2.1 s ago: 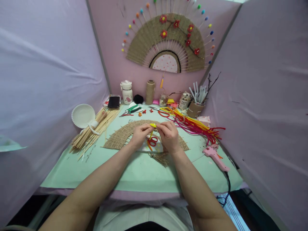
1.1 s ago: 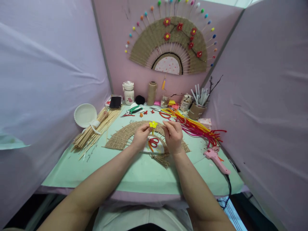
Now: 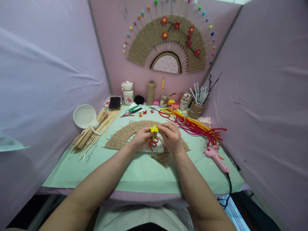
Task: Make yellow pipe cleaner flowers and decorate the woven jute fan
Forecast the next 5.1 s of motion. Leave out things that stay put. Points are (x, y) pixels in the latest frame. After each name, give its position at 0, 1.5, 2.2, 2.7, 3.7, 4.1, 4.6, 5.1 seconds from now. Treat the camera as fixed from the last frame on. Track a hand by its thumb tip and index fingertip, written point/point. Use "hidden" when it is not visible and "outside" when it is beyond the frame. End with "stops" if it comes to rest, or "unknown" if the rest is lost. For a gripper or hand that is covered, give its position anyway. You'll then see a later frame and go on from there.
yellow pipe cleaner flower: (154, 130) (152, 130) (150, 123) (152, 128) (146, 121) stops
left hand: (156, 132)/(157, 132) (154, 132)/(154, 134) (149, 125)/(150, 126) (152, 130)/(151, 134) (149, 123)/(148, 122) (149, 124)/(149, 122) (149, 124)/(147, 118) (150, 125)/(147, 118)
right hand: (160, 130)/(156, 127) (158, 131)/(154, 129) (157, 130)/(155, 127) (156, 131)/(155, 132) (158, 128)/(157, 121) (152, 130)/(151, 131) stops

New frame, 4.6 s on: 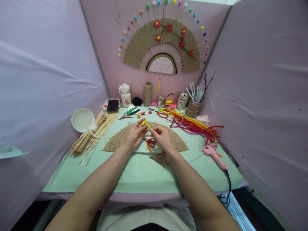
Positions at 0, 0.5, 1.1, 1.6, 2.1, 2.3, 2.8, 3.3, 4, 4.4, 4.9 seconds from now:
yellow pipe cleaner flower: (144, 123) (144, 123) (145, 124) (147, 126) (148, 129) (149, 130) (148, 130) stops
left hand: (147, 125)/(145, 119) (147, 126)/(144, 119) (148, 126)/(144, 119) (150, 128)/(146, 123) (150, 132)/(148, 127) (150, 133)/(148, 128) (151, 132)/(147, 127) (149, 132)/(147, 125) stops
right hand: (150, 129)/(151, 133) (151, 129)/(151, 133) (151, 131)/(150, 132) (152, 130)/(149, 130) (152, 130)/(150, 132) (153, 131)/(152, 131) (153, 130)/(152, 131) (154, 128)/(154, 126) (155, 127)/(152, 128) stops

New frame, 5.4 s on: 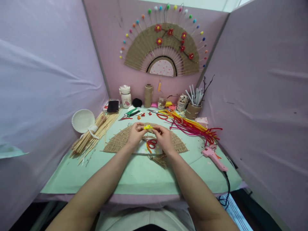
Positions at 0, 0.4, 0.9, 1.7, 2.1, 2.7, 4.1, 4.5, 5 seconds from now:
yellow pipe cleaner flower: (148, 128) (144, 126) (137, 122) (139, 121) (140, 123) (143, 124) (144, 126) stops
small red-handled scissors: (152, 144) (152, 144) (152, 143) (148, 137) (148, 137) (149, 137) (151, 137) stops
left hand: (149, 129)/(143, 125) (146, 128)/(141, 124) (139, 123)/(133, 121) (141, 123)/(135, 122) (142, 124)/(137, 121) (144, 126)/(139, 122) (146, 128)/(140, 124) stops
right hand: (154, 129)/(152, 128) (157, 128)/(156, 126) (154, 144)/(153, 143) (148, 138)/(148, 134) (145, 137)/(147, 136) (146, 136)/(147, 137) (145, 135)/(150, 138) stops

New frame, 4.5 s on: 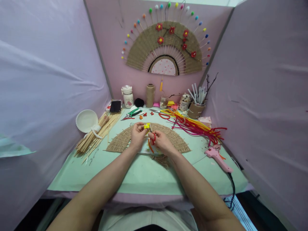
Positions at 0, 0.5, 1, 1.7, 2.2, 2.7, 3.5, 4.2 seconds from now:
yellow pipe cleaner flower: (147, 126) (148, 126) (146, 125) (147, 114) (149, 116) stops
left hand: (149, 128)/(143, 124) (149, 128)/(144, 124) (146, 128)/(143, 120) (146, 116)/(149, 112) (148, 117)/(149, 113) (161, 137)/(162, 132) (154, 133)/(157, 132) (152, 141)/(150, 138)
right hand: (148, 133)/(151, 138) (147, 134)/(152, 138) (153, 142)/(156, 139) (154, 140)/(158, 137) (154, 137)/(157, 134) (153, 134)/(157, 128) (153, 135)/(152, 128) (161, 129)/(159, 129)

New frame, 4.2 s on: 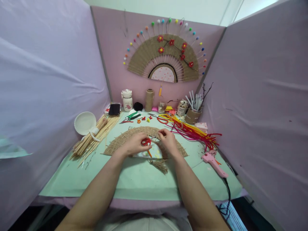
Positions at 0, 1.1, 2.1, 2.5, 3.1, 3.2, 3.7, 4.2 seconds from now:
small red-handled scissors: (147, 141) (134, 127) (141, 130) (151, 143) (151, 148) stops
long yellow pipe cleaner: hidden hidden hidden hidden hidden hidden (176, 119) (184, 106)
short orange pipe cleaner piece: (149, 153) (149, 153) (160, 138) (177, 139) stops
left hand: (151, 145)/(150, 142) (139, 127)/(139, 127) (145, 132)/(145, 130) (152, 147)/(156, 141) (150, 154)/(156, 147) (151, 155)/(156, 147) (153, 152)/(156, 146) (153, 148)/(156, 144)
right hand: (160, 133)/(158, 133) (150, 134)/(149, 133) (162, 139)/(160, 137) (185, 133)/(188, 130) (178, 114)/(178, 114) (176, 115)/(176, 115) (175, 116)/(173, 116) (185, 86)/(184, 85)

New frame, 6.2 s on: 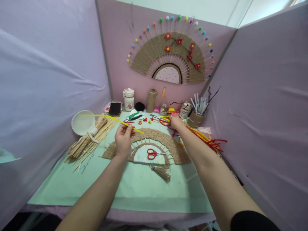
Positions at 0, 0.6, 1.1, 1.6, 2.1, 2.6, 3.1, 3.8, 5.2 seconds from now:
long yellow pipe cleaner: (112, 118) (118, 123) (123, 127) (127, 129) (124, 143) (128, 157) (127, 160) (122, 162) (142, 165)
left hand: (132, 125)/(131, 126) (134, 126)/(132, 127) (140, 128)/(139, 129) (154, 140)/(152, 143) (149, 139)/(153, 136) (154, 139)/(153, 139) (153, 140)/(155, 141) (152, 139)/(153, 141) (158, 151)/(156, 153)
right hand: (172, 121)/(171, 121) (176, 120)/(176, 119) (161, 125)/(159, 124) (159, 135)/(158, 137) (156, 144)/(156, 144) (158, 140)/(157, 138) (155, 139)/(153, 137) (154, 140)/(150, 139) (158, 147)/(157, 148)

